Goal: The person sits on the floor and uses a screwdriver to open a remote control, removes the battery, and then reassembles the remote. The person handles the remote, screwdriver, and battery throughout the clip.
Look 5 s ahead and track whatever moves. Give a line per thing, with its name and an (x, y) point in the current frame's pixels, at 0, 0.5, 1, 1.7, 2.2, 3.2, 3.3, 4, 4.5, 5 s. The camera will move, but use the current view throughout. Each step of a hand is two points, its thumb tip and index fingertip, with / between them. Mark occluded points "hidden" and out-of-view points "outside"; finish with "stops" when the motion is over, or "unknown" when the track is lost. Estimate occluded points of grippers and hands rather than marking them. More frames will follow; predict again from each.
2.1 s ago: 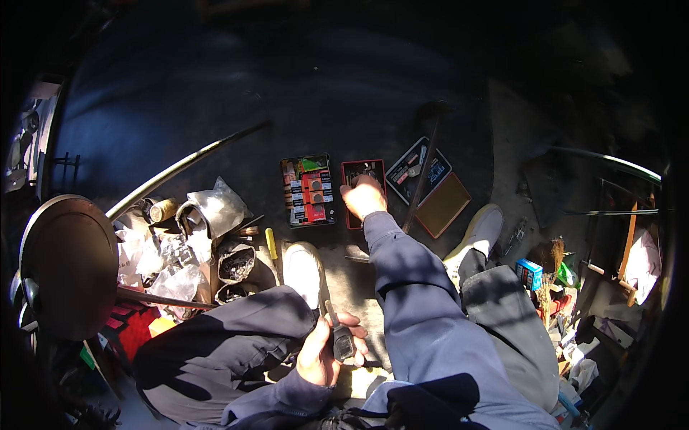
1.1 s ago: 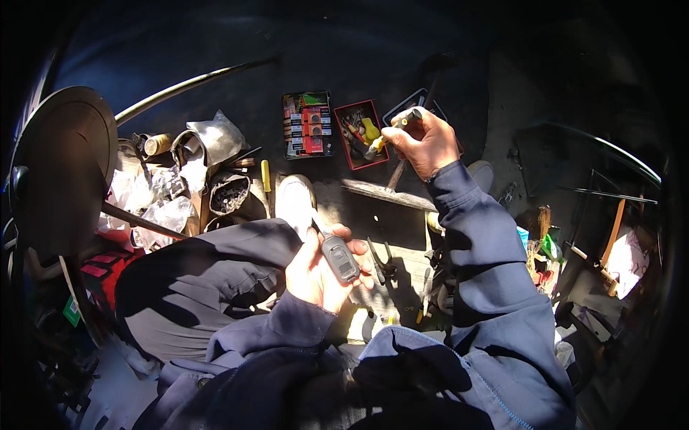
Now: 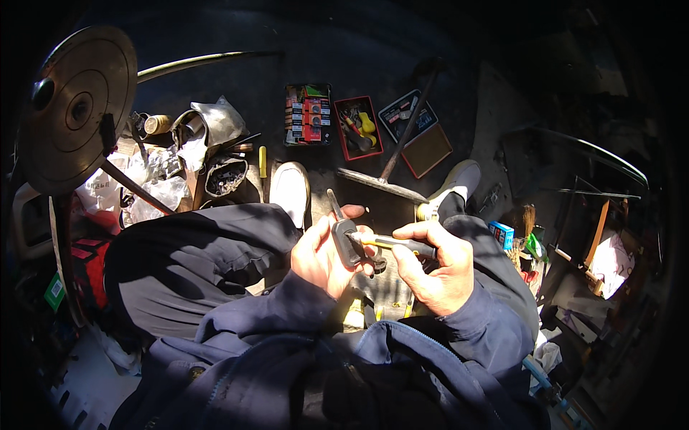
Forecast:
black car key remote: (347, 242) (351, 241) (351, 237) (363, 246) (367, 230) (338, 246) (337, 245) (336, 244) (346, 234) (339, 222)
yellow and black screwdriver: (396, 244) (394, 238) (396, 225) (404, 217) (402, 211) (382, 234) (381, 233) (371, 238) (360, 240) (366, 225)
left hand: (323, 216)/(358, 210) (331, 217)/(362, 206) (335, 218)/(359, 205) (349, 215)/(360, 221) (347, 208)/(363, 206) (322, 208)/(354, 218) (320, 207)/(353, 216) (318, 211)/(351, 218) (334, 201)/(356, 216) (333, 196)/(351, 209)
right hand: (397, 251)/(400, 235) (401, 242)/(403, 231) (405, 223)/(407, 220) (415, 199)/(417, 200) (419, 192)/(419, 202) (384, 234)/(394, 223) (387, 235)/(397, 224) (380, 247)/(388, 235) (370, 248)/(372, 247) (375, 230)/(389, 216)

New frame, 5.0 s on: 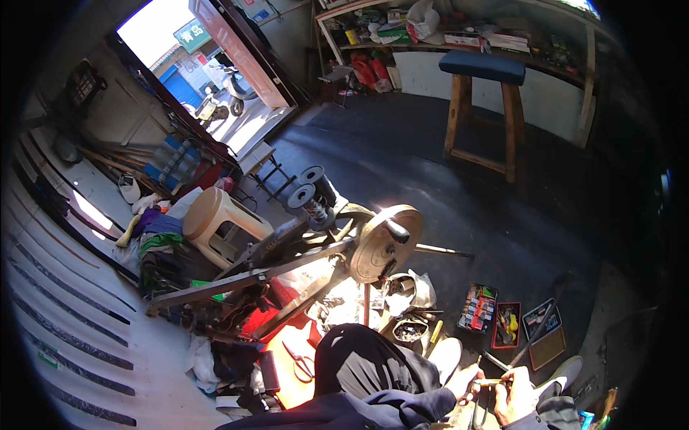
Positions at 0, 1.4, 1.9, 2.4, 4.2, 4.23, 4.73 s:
left hand: (476, 366)/(483, 378) (470, 364)/(480, 379) (472, 365)/(482, 378) (472, 365)/(482, 378) (472, 358)/(479, 369) stops

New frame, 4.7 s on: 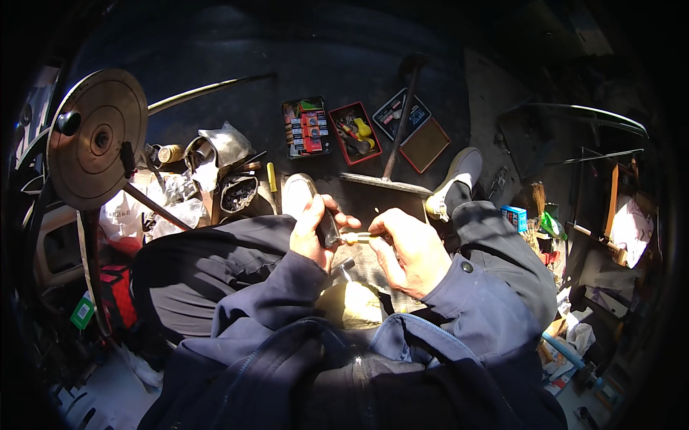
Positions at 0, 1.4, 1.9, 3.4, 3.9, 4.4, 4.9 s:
right hand: (373, 240)/(378, 226) (368, 240)/(376, 223) (378, 218)/(382, 213) (383, 232)/(381, 213) (388, 230)/(386, 214) (379, 235)/(379, 220) (372, 235)/(382, 230)

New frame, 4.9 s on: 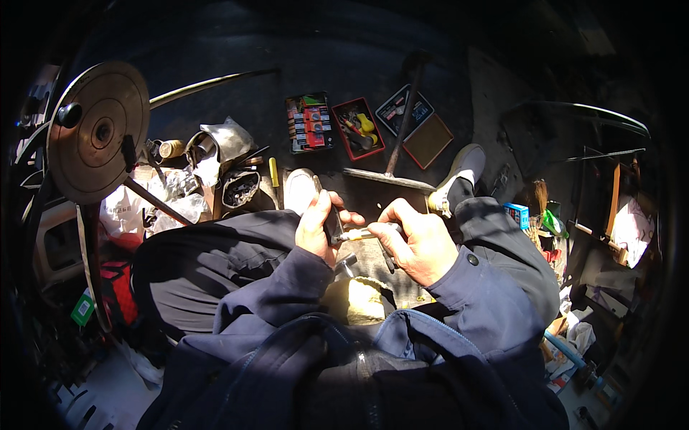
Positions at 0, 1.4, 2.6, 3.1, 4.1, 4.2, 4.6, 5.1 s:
right hand: (376, 230)/(386, 225) (381, 235)/(387, 227) (383, 234)/(381, 209) (379, 235)/(379, 214) (387, 242)/(380, 218) (380, 238)/(379, 221) (381, 231)/(387, 218) (385, 231)/(383, 209)

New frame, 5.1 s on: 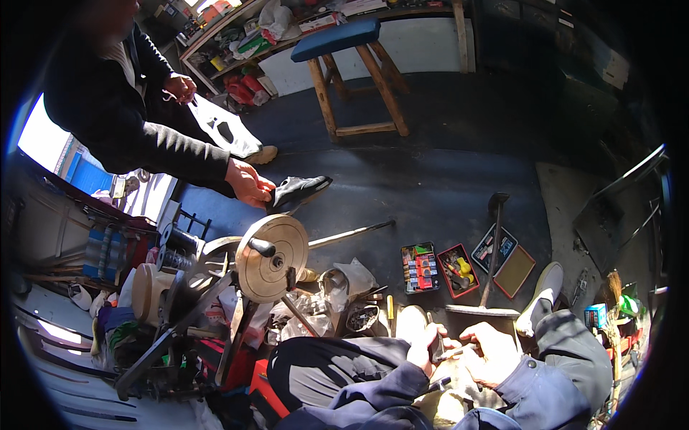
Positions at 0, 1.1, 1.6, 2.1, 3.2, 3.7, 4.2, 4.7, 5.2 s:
yellow and black screwdriver: (458, 350) (476, 343) (486, 338) (446, 376) hidden hidden hidden (515, 287) (487, 303)
right hand: (467, 349)/(467, 333) (475, 347)/(482, 330) (487, 333)/(490, 328) (444, 361)/(446, 351) (445, 360)/(451, 356) (446, 361)/(452, 354) (507, 308)/(508, 310) (511, 286)/(511, 288) (471, 306)/(472, 305)

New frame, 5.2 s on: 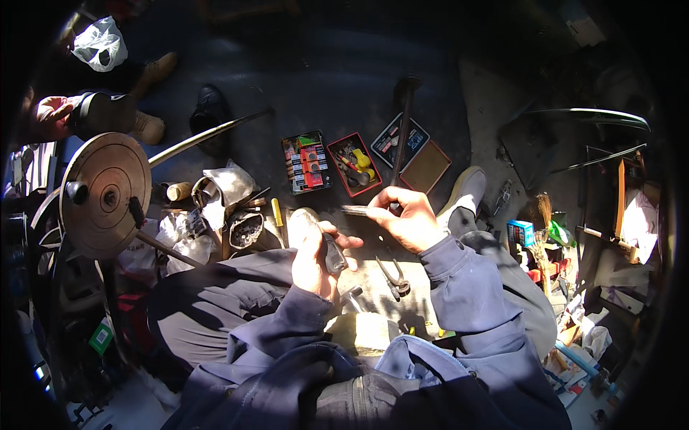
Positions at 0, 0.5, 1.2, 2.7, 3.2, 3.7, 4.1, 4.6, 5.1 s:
black car key remote: (333, 255) (331, 261) (337, 259) (340, 263) (341, 266) (342, 264) (354, 254) (360, 256) (361, 259)
yellow and black screwdriver: (394, 209) hidden hidden hidden (420, 250) (387, 266) (393, 263) (400, 262) (401, 266)
left hand: (312, 227)/(332, 230) (317, 235)/(332, 238) (328, 233)/(340, 240) (320, 236)/(344, 241) (319, 237)/(346, 239) (324, 241)/(339, 235) (354, 258)/(356, 230) (360, 268)/(361, 229) (360, 272)/(361, 233)
right hand: (373, 213)/(375, 211) (344, 273)/(350, 266) (350, 277)/(355, 268) (436, 182)/(436, 181) (391, 250)/(395, 244) (356, 278)/(369, 258) (360, 278)/(372, 264) (369, 279)/(375, 266) (370, 279)/(376, 265)

